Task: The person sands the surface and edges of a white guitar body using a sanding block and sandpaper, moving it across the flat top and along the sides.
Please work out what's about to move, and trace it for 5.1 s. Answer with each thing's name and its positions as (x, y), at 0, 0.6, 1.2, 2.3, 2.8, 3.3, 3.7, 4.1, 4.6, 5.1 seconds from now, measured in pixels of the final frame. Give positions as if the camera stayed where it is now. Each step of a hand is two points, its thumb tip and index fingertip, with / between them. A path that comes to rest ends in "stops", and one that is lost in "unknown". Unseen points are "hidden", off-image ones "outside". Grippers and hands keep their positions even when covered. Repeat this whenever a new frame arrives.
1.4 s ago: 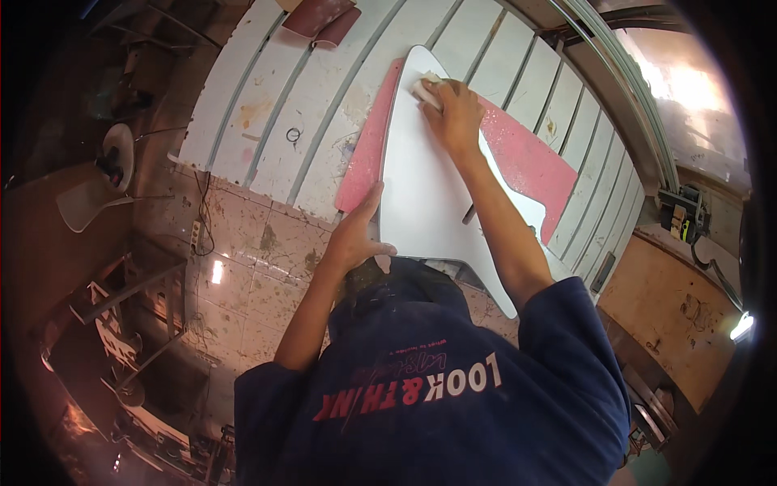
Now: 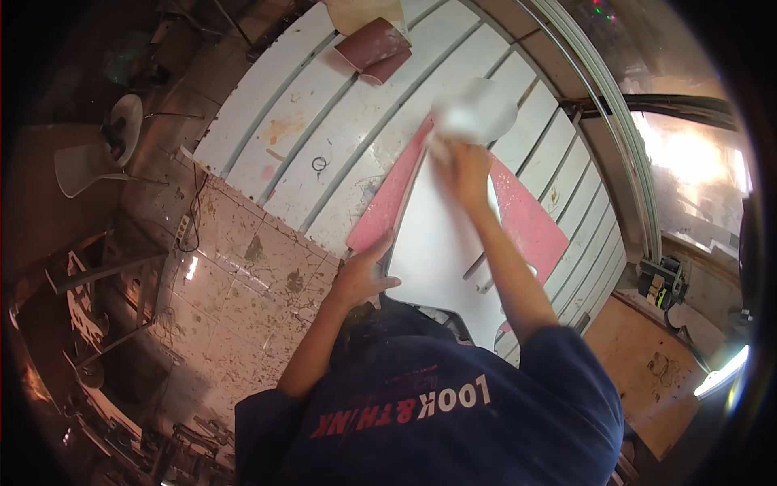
sanding block wrapped in sandpaper: (439, 146) (424, 218) (506, 243) (487, 292) (480, 341) (459, 301) (452, 291) (454, 290) (482, 346) (476, 322)
left hand: (397, 283)/(389, 230) (388, 277)/(379, 222) (403, 231)/(398, 192) (468, 237)/(495, 208) stops
right hand: (434, 156)/(436, 135) (444, 212)/(446, 197) (489, 251)/(495, 244) (477, 293)/(490, 291) (461, 322)/(471, 319) (455, 309)/(464, 308) (448, 303)/(459, 300) (446, 302)/(458, 299) (468, 336)/(477, 335) (461, 320)/(471, 317)

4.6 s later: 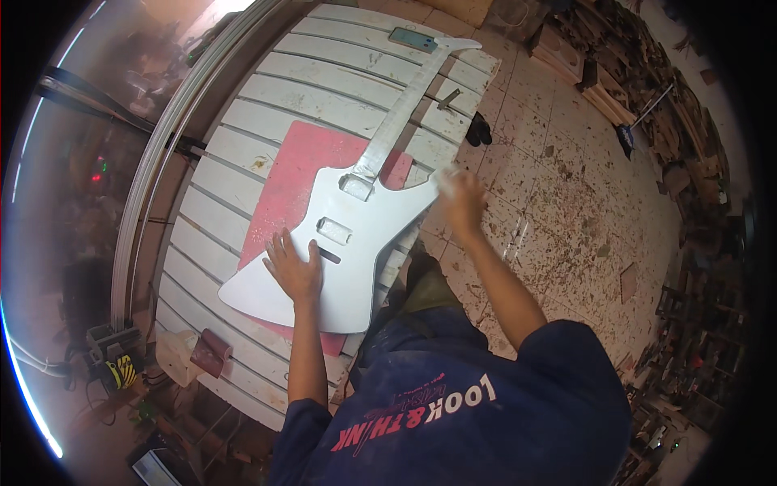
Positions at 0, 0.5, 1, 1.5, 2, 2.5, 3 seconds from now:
sanding block wrapped in sandpaper: (443, 181) (409, 203) (381, 218) (435, 175) (502, 140) (507, 152) (489, 154)
left hand: (313, 244)/(284, 230) (315, 242)/(286, 228) (314, 243)/(285, 229) (313, 244)/(283, 230) (317, 245)/(284, 237) (418, 209)/(374, 204) (364, 251)/(328, 260)
right hand: (431, 202)/(430, 190) (408, 223)/(404, 211) (394, 225)/(387, 211) (424, 191)/(423, 182) (491, 153)/(503, 141) (506, 148)/(512, 145) (487, 152)/(482, 144)

